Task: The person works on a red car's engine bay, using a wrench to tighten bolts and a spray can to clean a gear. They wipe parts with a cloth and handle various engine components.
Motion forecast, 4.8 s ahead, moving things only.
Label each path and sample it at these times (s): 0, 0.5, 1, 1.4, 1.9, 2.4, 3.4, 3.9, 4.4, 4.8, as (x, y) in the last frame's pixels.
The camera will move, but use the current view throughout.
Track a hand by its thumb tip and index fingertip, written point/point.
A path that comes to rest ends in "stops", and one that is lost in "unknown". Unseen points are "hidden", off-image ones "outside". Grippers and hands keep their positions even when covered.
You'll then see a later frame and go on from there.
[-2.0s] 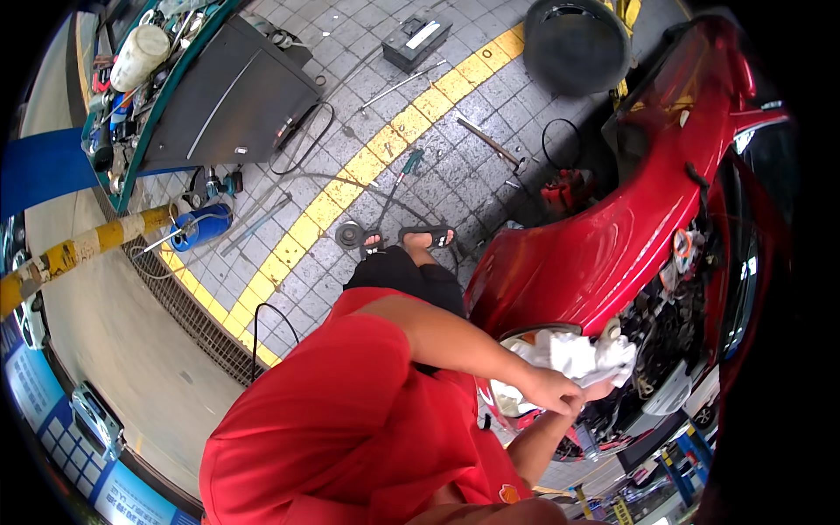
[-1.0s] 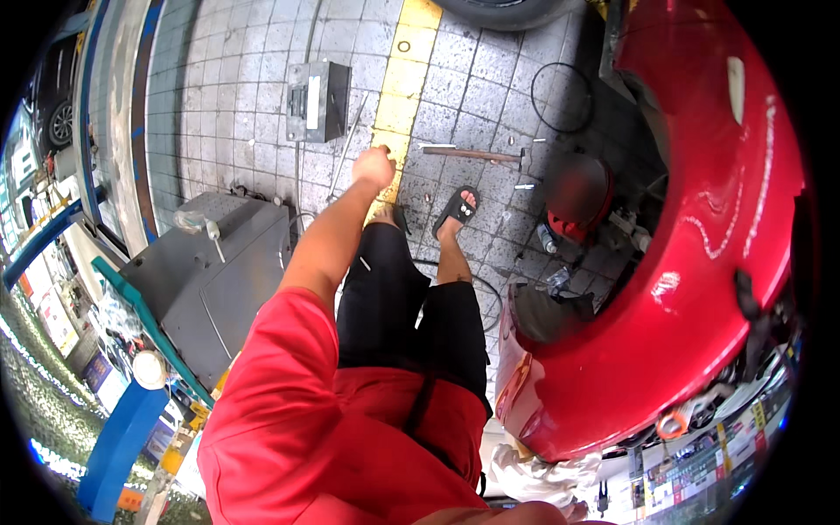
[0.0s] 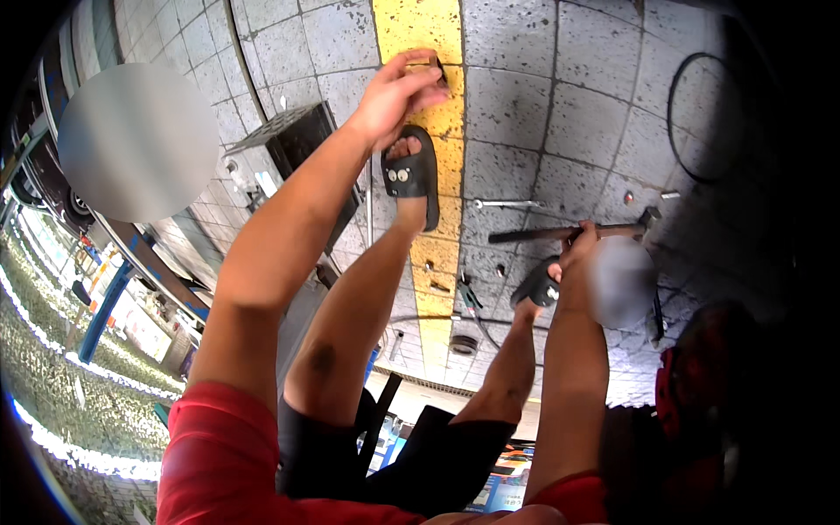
sledge hammer: (577, 232) outside outside outside outside outside hidden hidden hidden hidden
black ring seal: (438, 75) outside hidden outside hidden hidden hidden hidden hidden hidden
left hand: (434, 71)/(434, 57) outside unknown
right hand: (586, 224)/(588, 229) outside outside outside outside outside unknown

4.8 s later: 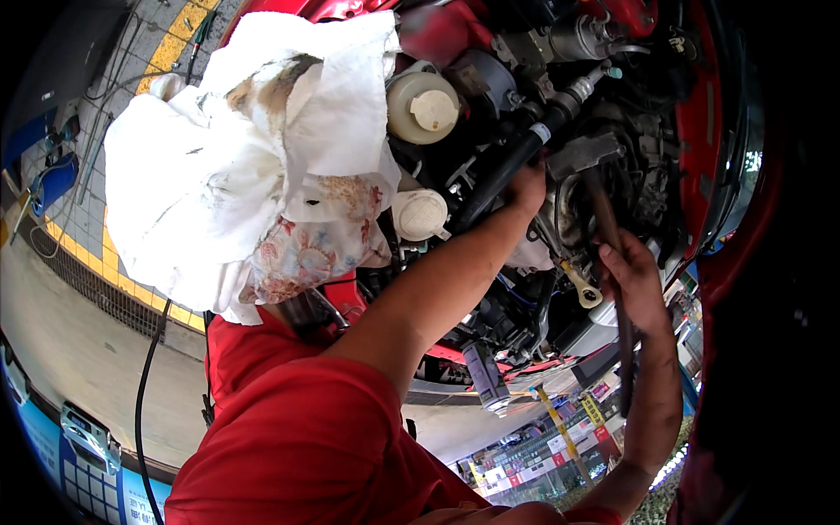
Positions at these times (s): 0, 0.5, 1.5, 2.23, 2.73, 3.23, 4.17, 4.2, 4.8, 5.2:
sledge hammer: (606, 230) (609, 255) (617, 242) (596, 166) (594, 166) (593, 169) (623, 164) (624, 164) (622, 159) (623, 155)
left hand: (544, 159)/(523, 144) (552, 155)/(531, 149) (557, 149)/(526, 140) (548, 145)/(528, 147) (548, 146)/(524, 138) (544, 146)/(526, 142) (536, 153)/(530, 155) (535, 154)/(530, 156) stops
right hand: (602, 243)/(595, 240) (585, 186)/(583, 198) (586, 171)/(588, 178) (606, 191)/(612, 169) (605, 195)/(611, 172) (605, 199)/(610, 173) (622, 167)/(608, 132) stops

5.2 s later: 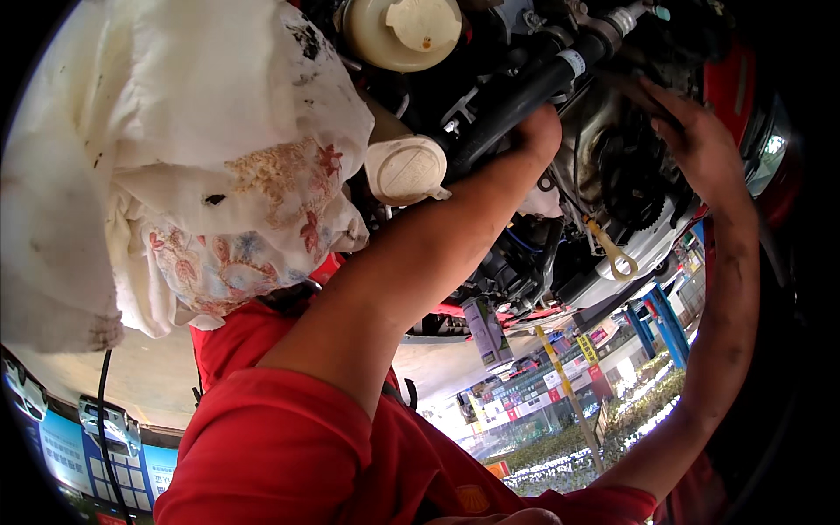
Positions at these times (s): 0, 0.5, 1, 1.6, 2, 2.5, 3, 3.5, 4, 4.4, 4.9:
sledge hammer: (659, 112) (694, 163) (677, 390) (456, 387) (457, 401) (402, 373) (307, 300) (352, 200) (193, 144) (120, 60) (219, 75)
black ring seal: hidden hidden hidden (309, 410) (101, 262) (186, 162) (191, 230) (158, 235) stops
left hand: (541, 94)/(538, 89) (552, 91)/(539, 77) (572, 143)/(559, 138) (311, 398)/(325, 419) (157, 290)/(51, 297) (192, 183)/(192, 142) (166, 264)/(210, 248) unknown
right hand: (660, 122)/(647, 81) (718, 216)/(722, 170) (652, 417)/(679, 403) (424, 437)/(444, 410) (402, 468)/(431, 440) (365, 432)/(392, 410) (258, 360)/(294, 352) (251, 296)/(305, 274) (128, 361)/(113, 313) (78, 138)/(84, 101) (180, 84)/(195, 85)

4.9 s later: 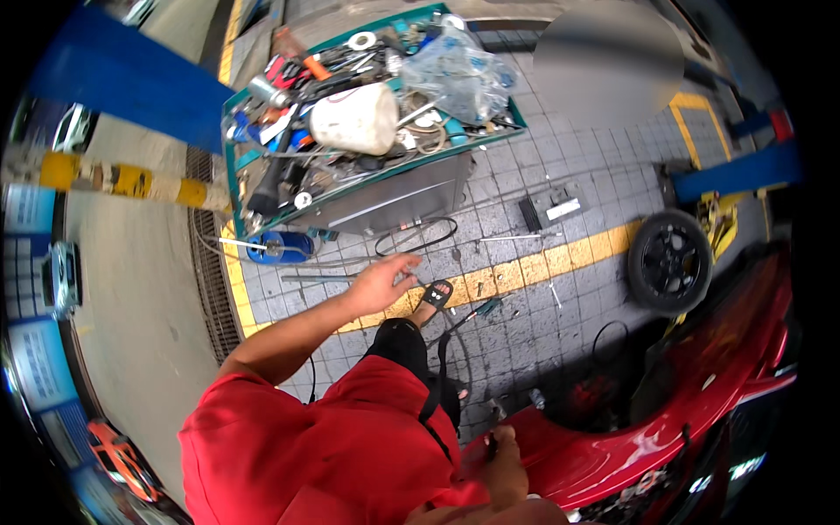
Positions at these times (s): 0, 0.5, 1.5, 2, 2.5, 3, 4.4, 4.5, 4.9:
sledge hammer: (493, 433) (468, 380) (477, 342) (477, 342) (477, 342) hidden hidden hidden hidden
small silver wrench: (555, 295) (555, 295) (555, 295) (551, 302) (535, 406) outside hidden hidden hidden
left hand: (411, 280)/(417, 261) (410, 343)/(418, 334) (495, 313)/(505, 307) (507, 294)/(517, 290) (526, 354)/(531, 352) outside outside/(589, 522) (588, 517)/(588, 512) (568, 509)/(575, 498)
right hand: (487, 433)/(489, 436) (474, 383)/(473, 378) (523, 341)/(521, 343) (538, 310)/(539, 312) (516, 411)/(512, 409) outside (563, 502)/(559, 500) (563, 503)/(560, 500) (566, 495)/(566, 490)

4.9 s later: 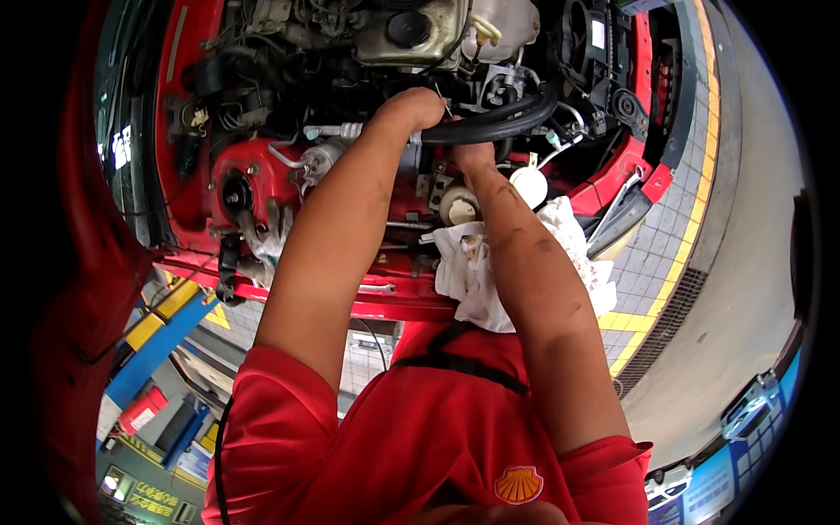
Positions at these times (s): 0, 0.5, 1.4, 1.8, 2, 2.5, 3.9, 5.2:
left hand: (447, 104)/(427, 110) (452, 108)/(435, 117) (445, 113)/(445, 134) (445, 112)/(443, 132) (445, 111)/(442, 133) (442, 113)/(445, 131) (389, 104)/(387, 107) (391, 66)/(406, 94)
right hand: (446, 125)/(444, 126) (444, 121)/(444, 124) (448, 120)/(438, 124) (447, 121)/(434, 121) (448, 118)/(436, 119) (448, 115)/(440, 117) (436, 122)/(428, 122) (399, 101)/(411, 117)

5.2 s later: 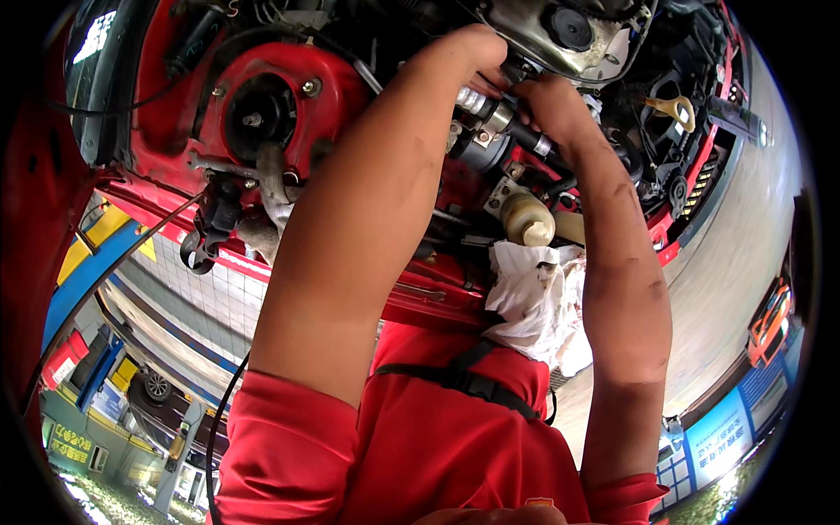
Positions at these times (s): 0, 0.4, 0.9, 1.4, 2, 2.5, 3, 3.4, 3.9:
left hand: (511, 42)/(504, 76) (507, 62)/(506, 73) (509, 67)/(508, 78) (504, 65)/(504, 76) (499, 61)/(500, 72) (496, 57)/(495, 68) (498, 57)/(496, 69) (492, 53)/(488, 64) (501, 47)/(497, 49)
right hand: (514, 87)/(518, 110) (515, 92)/(519, 108) (529, 86)/(523, 92) (529, 87)/(512, 84) (520, 82)/(513, 86) (523, 82)/(517, 94) (554, 107)/(550, 119) (555, 112)/(550, 108) (547, 102)/(535, 105)

